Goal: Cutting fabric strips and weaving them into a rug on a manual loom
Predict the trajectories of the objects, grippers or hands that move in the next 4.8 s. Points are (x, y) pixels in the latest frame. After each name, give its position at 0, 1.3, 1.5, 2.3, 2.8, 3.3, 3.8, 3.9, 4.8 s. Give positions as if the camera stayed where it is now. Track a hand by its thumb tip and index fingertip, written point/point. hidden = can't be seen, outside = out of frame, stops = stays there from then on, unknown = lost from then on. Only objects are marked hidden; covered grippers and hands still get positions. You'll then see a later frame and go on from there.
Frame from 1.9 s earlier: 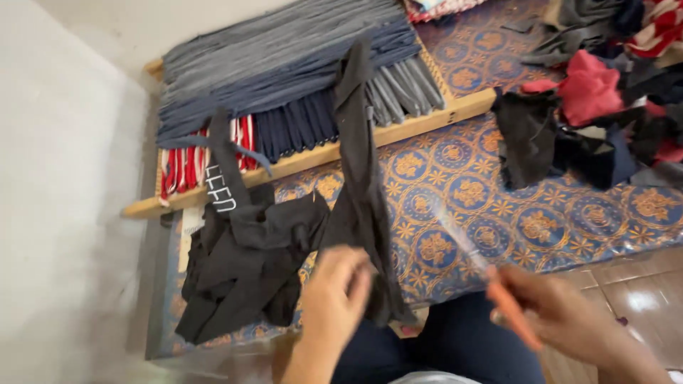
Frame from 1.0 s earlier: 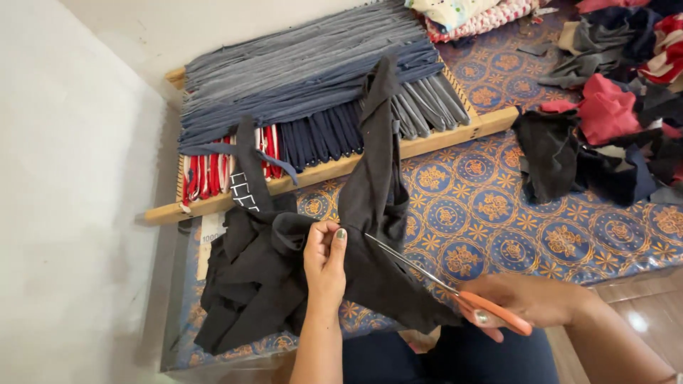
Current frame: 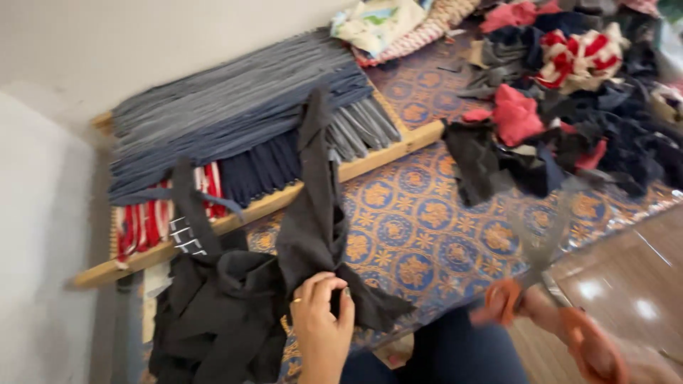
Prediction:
orange-handled scissors: (539, 272) (489, 226) (476, 227) (461, 162) (378, 215) (449, 291) (433, 289) (438, 289) (386, 281)
long black fabric piece: (318, 219) (319, 220) (315, 208) (320, 212) (335, 225) (324, 222) (324, 227) (324, 227) (319, 222)
left hand: (346, 298)/(343, 287) (351, 298)/(347, 287) (357, 296)/(354, 286) (364, 300)/(358, 281) (316, 236)/(299, 211) (348, 277)/(338, 267) (337, 279)/(334, 279) (335, 279)/(333, 278) (348, 291)/(345, 287)
right hand: (515, 308)/(514, 323) (464, 253)/(456, 235) (452, 249)/(449, 241) (441, 198)/(425, 205) (374, 235)/(371, 251) (462, 306)/(481, 318) (444, 305)/(471, 313) (451, 308)/(477, 316) (397, 302)/(425, 296)

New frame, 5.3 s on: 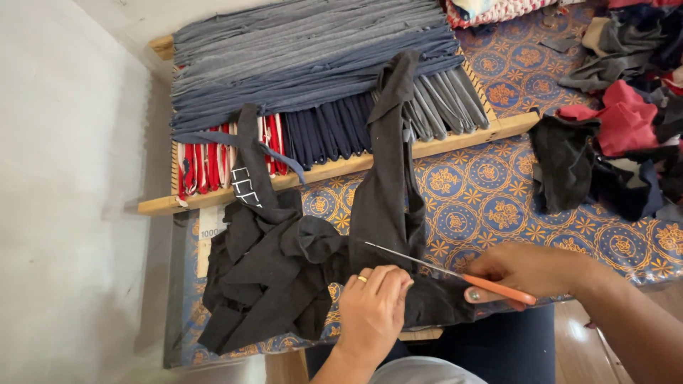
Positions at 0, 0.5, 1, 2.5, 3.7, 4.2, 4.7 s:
orange-handled scissors: (457, 275) (444, 272) (445, 275) (551, 329) hidden outside (572, 129)
long black fabric piece: (386, 208) (387, 208) (388, 206) (407, 194) hidden (546, 193) (443, 179)
left hand: (408, 280)/(406, 281) (422, 299)/(426, 295) (428, 298)/(428, 299) (407, 87)/(420, 85) (508, 268)/(526, 229) (429, 279)/(444, 270) (450, 246)/(439, 217)
right hand: (468, 299)/(494, 302) (458, 295)/(482, 298) (460, 298)/(487, 300) (599, 334)/(579, 340) unknown

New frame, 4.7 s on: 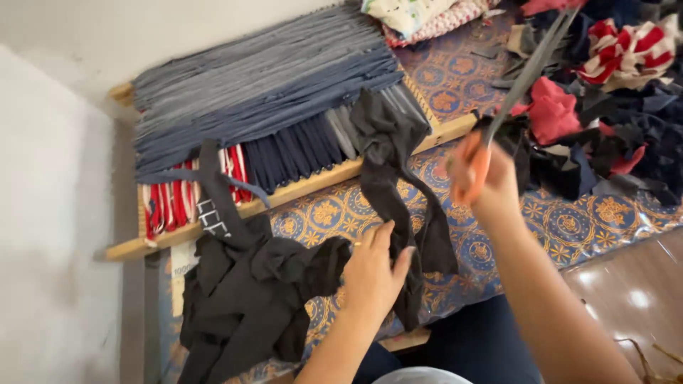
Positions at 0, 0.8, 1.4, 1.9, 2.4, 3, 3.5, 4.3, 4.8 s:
orange-handled scissors: (491, 133) (450, 207) (455, 201) (455, 204) (453, 201) (460, 194) (555, 114) (470, 155) (439, 292)
long black fabric piece: (393, 192) (379, 198) (368, 208) (358, 208) (342, 210) (346, 214) (369, 187) (359, 149) (360, 161)
left hand: (408, 253)/(394, 227) (363, 181)/(357, 181) (344, 111)/(342, 110) (327, 158)/(320, 159) (302, 197)/(300, 199) (321, 212)/(314, 214) (295, 122)/(291, 116) (359, 179)/(351, 183) (370, 199)/(362, 199)
right hand: (453, 158)/(459, 154) (432, 223)/(447, 216) (435, 221)/(446, 214) (436, 221)/(446, 215) (433, 221)/(443, 211) (434, 234)/(438, 220) (504, 154)/(518, 139) (458, 165)/(447, 177) (466, 296)/(438, 314)

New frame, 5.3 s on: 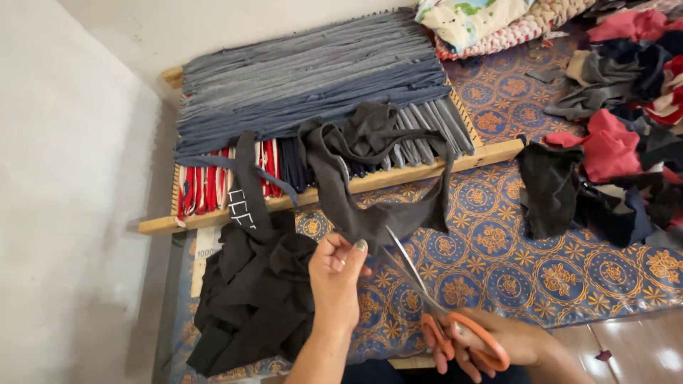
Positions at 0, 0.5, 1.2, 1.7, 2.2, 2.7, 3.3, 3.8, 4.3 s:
orange-handled scissors: (432, 304) (438, 305) (441, 314) (449, 328) (456, 325) (470, 337) (480, 346) (476, 347) (474, 355)
long black fabric piece: (352, 187) (350, 196) (353, 205) (355, 211) (363, 212) (362, 220) (368, 230) (374, 229) (376, 231)
left hand: (362, 248)/(355, 247) (350, 259)/(363, 258) (385, 260)/(403, 251) (394, 285)/(410, 278) (404, 294)/(419, 268) (413, 322)/(417, 313) (420, 349)/(422, 333) (418, 363)/(430, 336) (426, 373)/(439, 331)
right hand: (452, 322)/(437, 347) (453, 333)/(449, 350) (466, 341)/(447, 357) (467, 357)/(456, 373) (474, 358)/(459, 361) (495, 372)/(479, 354) outside (506, 377)/(486, 370) outside/(483, 379)

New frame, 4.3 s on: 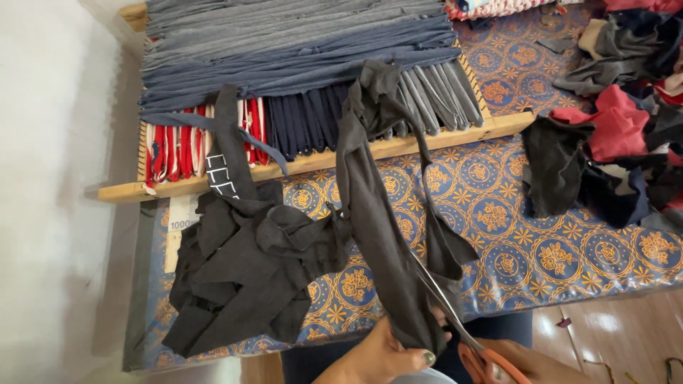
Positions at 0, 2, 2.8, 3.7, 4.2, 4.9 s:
orange-handled scissors: (464, 334) (446, 297) (454, 295) (453, 305) (452, 315) (447, 319)
long black fabric piece: (376, 208) (418, 202) (422, 198) (408, 197) (407, 202) (419, 205)
left hand: (424, 358)/(439, 315) (397, 351)/(402, 346) (413, 149)/(418, 142) (415, 248)/(413, 226) (413, 249)/(414, 240) (434, 260)/(438, 245)
right hand: (494, 372)/(471, 356) (452, 329)/(443, 330) (459, 318)/(449, 327) (482, 341)/(461, 327) (480, 348)/(455, 341) (467, 353)/(450, 344)

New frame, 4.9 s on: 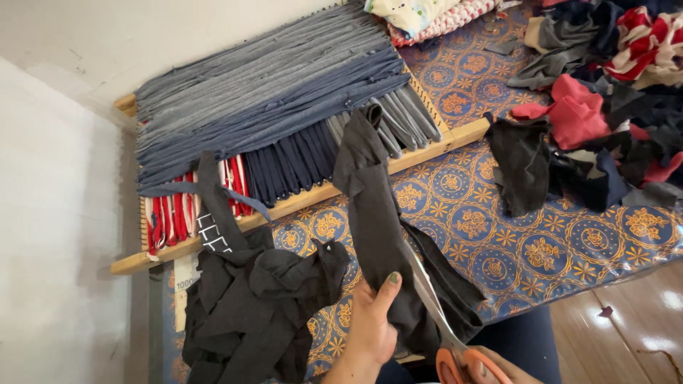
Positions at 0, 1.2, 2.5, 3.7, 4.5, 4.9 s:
orange-handled scissors: (448, 334) (458, 294) (427, 315) (426, 317) (428, 318) (428, 308)
long black fabric piece: (382, 229) (402, 217) (383, 222) (381, 225) stops
left hand: (397, 280)/(403, 264) (421, 304)/(429, 287) (376, 237)/(379, 228) (370, 244)/(387, 241) (376, 246)/(382, 234) (388, 253)/(389, 235)
right hand: (471, 366)/(457, 360) (485, 303)/(458, 350) (446, 340)/(431, 332) (443, 349)/(430, 337) (449, 345)/(429, 349) (441, 331)/(425, 349)

